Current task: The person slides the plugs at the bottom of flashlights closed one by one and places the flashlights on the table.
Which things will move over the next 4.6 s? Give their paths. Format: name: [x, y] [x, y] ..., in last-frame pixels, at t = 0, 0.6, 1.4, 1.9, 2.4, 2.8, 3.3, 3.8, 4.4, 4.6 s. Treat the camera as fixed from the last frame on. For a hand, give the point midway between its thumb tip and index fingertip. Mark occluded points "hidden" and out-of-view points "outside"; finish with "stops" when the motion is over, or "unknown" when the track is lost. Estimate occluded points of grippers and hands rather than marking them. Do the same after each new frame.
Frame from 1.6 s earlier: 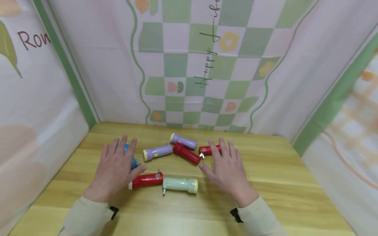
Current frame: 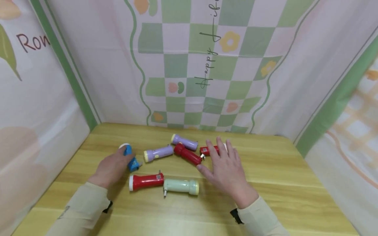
blue flashlight: [130, 157] [130, 157] [129, 158] [126, 161] [122, 161] [119, 160] [124, 159] [135, 159] [148, 163] [154, 166]
left hand: [139, 159] [142, 160] [141, 162] [138, 162] [135, 162] [134, 160] [138, 157] [148, 158] [161, 164] [165, 167]

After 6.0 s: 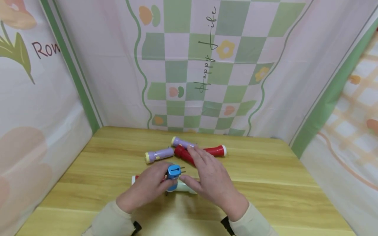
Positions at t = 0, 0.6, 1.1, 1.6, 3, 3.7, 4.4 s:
blue flashlight: [172, 178] [176, 181] [177, 184] stops
left hand: [184, 177] [188, 178] [190, 179] [190, 179] [193, 178] stops
right hand: [191, 162] [191, 164] [192, 164] [191, 167] [190, 177] stops

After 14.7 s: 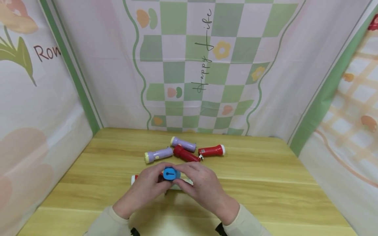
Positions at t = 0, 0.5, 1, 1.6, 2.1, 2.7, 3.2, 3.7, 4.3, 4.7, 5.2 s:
blue flashlight: [171, 174] [161, 170] [147, 161] [132, 156] [125, 153] [120, 155] [121, 157] [120, 159] [122, 161] [125, 162] [126, 162]
left hand: [184, 176] [175, 172] [162, 163] [149, 159] [140, 157] [134, 158] [134, 160] [133, 164] [135, 168] stops
right hand: [182, 174] [186, 172] [189, 171] stops

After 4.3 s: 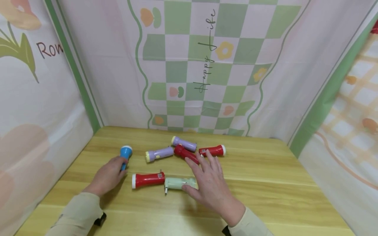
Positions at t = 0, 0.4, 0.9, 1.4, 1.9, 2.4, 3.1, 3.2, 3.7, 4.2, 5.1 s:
left hand: [135, 167] [137, 169] [137, 169] [137, 168] [137, 166] [141, 160] [155, 164] [157, 165] [162, 172] [163, 176] [162, 181]

